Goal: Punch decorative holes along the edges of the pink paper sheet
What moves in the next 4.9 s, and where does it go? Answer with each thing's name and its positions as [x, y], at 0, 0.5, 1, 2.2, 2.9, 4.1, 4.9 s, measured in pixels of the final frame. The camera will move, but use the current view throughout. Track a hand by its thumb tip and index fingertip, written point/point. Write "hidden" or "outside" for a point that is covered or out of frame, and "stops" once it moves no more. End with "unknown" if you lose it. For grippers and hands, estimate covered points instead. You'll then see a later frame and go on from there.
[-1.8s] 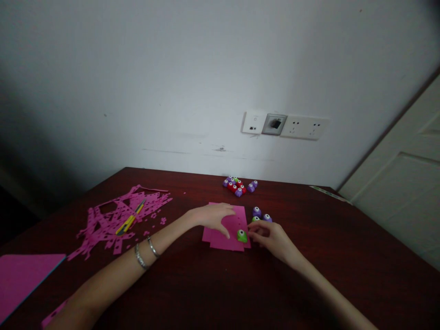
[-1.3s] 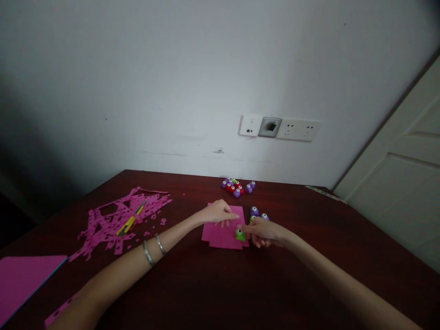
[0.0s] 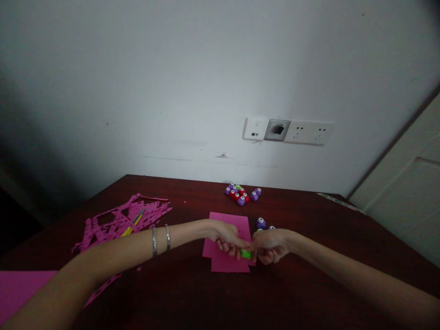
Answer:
green craft punch: [246, 253] [246, 253] [246, 253] [246, 255] [246, 251] [252, 254] [282, 251]
left hand: [254, 250]/[237, 261] [253, 249]/[236, 259] [254, 249]/[236, 256] [256, 251]/[238, 261] [233, 243]/[229, 241] [235, 253]/[230, 238] [235, 254]/[230, 238]
right hand: [244, 249]/[257, 262] [245, 250]/[258, 259] [243, 250]/[261, 259] [243, 253]/[255, 263] [252, 244]/[260, 255] [255, 259]/[254, 256] [285, 256]/[285, 254]

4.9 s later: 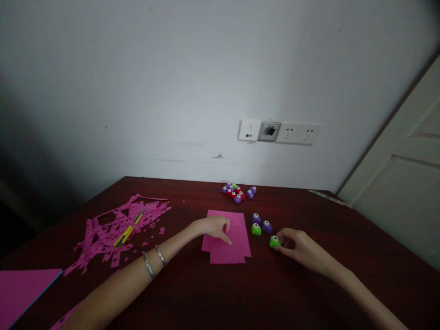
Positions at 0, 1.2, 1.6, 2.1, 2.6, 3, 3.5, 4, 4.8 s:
purple craft punch: [224, 190] hidden [225, 189] [225, 188] [225, 188] [224, 188] [223, 184] [232, 194] [242, 219]
left hand: [232, 246]/[227, 233] [219, 194]/[218, 190] [224, 191]/[222, 189] [225, 193]/[223, 191] [226, 193]/[223, 192] [223, 192]/[221, 191] [222, 187]/[220, 187] [229, 199]/[228, 197] [237, 225]/[241, 221]
right hand: [277, 246]/[278, 245] [272, 219]/[276, 226] [272, 219]/[276, 225] [272, 219]/[276, 225] [272, 220]/[276, 226] [272, 219]/[276, 226] [274, 219]/[277, 226] [273, 219]/[277, 226] [248, 227]/[245, 217]

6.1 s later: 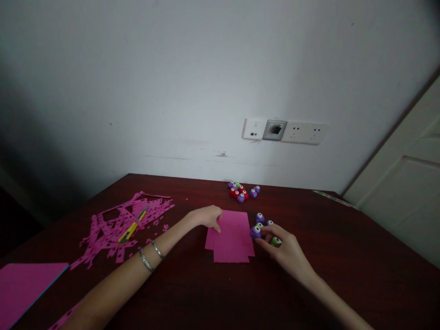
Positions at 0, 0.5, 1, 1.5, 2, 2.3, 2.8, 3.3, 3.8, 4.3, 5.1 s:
purple craft punch: [256, 232] [257, 237] [257, 237] [256, 237] [255, 238] [257, 238] [254, 240] [251, 244] [249, 247] stops
pink paper sheet with punched holes: [231, 241] [232, 243] [233, 232] [233, 233] [232, 234] [233, 233] [233, 234] stops
left hand: [220, 234]/[220, 223] [221, 228]/[220, 225] [225, 213]/[226, 213] [224, 214]/[226, 214] [224, 215]/[225, 215] [224, 215]/[225, 215] [224, 216]/[225, 215] [226, 217]/[225, 217] [228, 219]/[226, 215] [230, 254]/[236, 219] [232, 258]/[237, 222]
right hand: [258, 239]/[259, 235] [261, 242]/[260, 239] [261, 243]/[260, 238] [259, 244]/[259, 239] [259, 245]/[258, 240] [259, 244]/[259, 240] [259, 246]/[257, 242] [256, 250]/[250, 243] stops

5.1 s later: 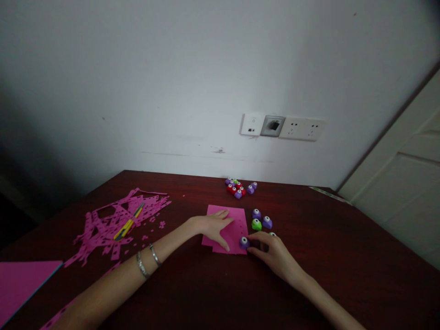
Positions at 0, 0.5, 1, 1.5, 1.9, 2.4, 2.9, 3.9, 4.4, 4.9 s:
left hand: [228, 253]/[234, 218] [237, 231]/[238, 218] [244, 226]/[232, 238] [253, 231]/[237, 248] [256, 241]/[237, 250] [251, 238]/[232, 251] [248, 239]/[234, 251] [236, 233]/[235, 231] [230, 228]/[231, 231] [231, 228]/[232, 230]
right hand: [249, 247]/[245, 240] [251, 244]/[254, 239] [242, 234]/[257, 250] [240, 238]/[257, 251] [240, 240]/[255, 250] [241, 238]/[254, 250] [242, 241]/[253, 248] [242, 239]/[252, 249] [244, 235]/[250, 242] [248, 248]/[243, 241]

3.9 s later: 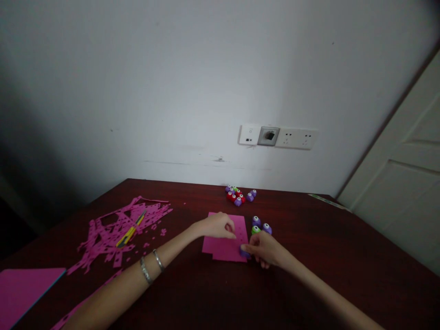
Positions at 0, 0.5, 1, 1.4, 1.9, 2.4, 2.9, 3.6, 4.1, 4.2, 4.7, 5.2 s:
purple craft punch: [243, 252] [244, 250] [244, 247] [245, 247] [268, 222] [275, 226] stops
left hand: [236, 239]/[235, 238] [230, 235]/[232, 238] [231, 235]/[233, 237] [230, 240]/[231, 237] [230, 238]/[232, 237] [230, 237]/[231, 237] [227, 218]/[227, 219] [229, 198]/[228, 196] [230, 199]/[228, 197] [230, 199]/[228, 197] [228, 198]/[225, 199] [225, 196]/[223, 196]
right hand: [242, 246]/[252, 255] [244, 241]/[250, 249] [248, 254]/[243, 247] [249, 253]/[244, 249] [268, 228]/[267, 224] [275, 228]/[274, 225] [284, 223]/[281, 222] [283, 226]/[281, 228] stops

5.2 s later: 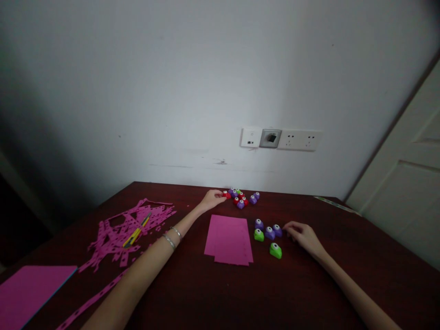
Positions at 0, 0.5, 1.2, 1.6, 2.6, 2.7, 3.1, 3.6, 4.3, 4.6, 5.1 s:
red craft punch: [226, 194] [228, 208] [242, 234] [244, 240] [258, 247] [257, 246] [256, 246] [252, 235] [249, 236] stops
pink paper sheet with punched holes: [232, 243] [232, 243] [232, 243] [232, 243] [231, 243] [232, 242] [232, 242] [231, 233] [230, 230] stops
left hand: [227, 198]/[225, 199] [226, 212]/[227, 209] [235, 237]/[241, 231] [238, 244]/[244, 237] [223, 237]/[221, 225] [224, 237]/[220, 225] [223, 232]/[221, 224] [223, 215]/[220, 216] stops
right hand: [288, 229]/[284, 231] [288, 228]/[284, 230] [250, 238]/[246, 225] [246, 244]/[243, 237] [260, 251]/[260, 248] [260, 252]/[259, 248] [259, 252]/[258, 249] [256, 240]/[254, 235] [254, 245]/[252, 240] [252, 246]/[251, 240] [251, 247]/[247, 241]

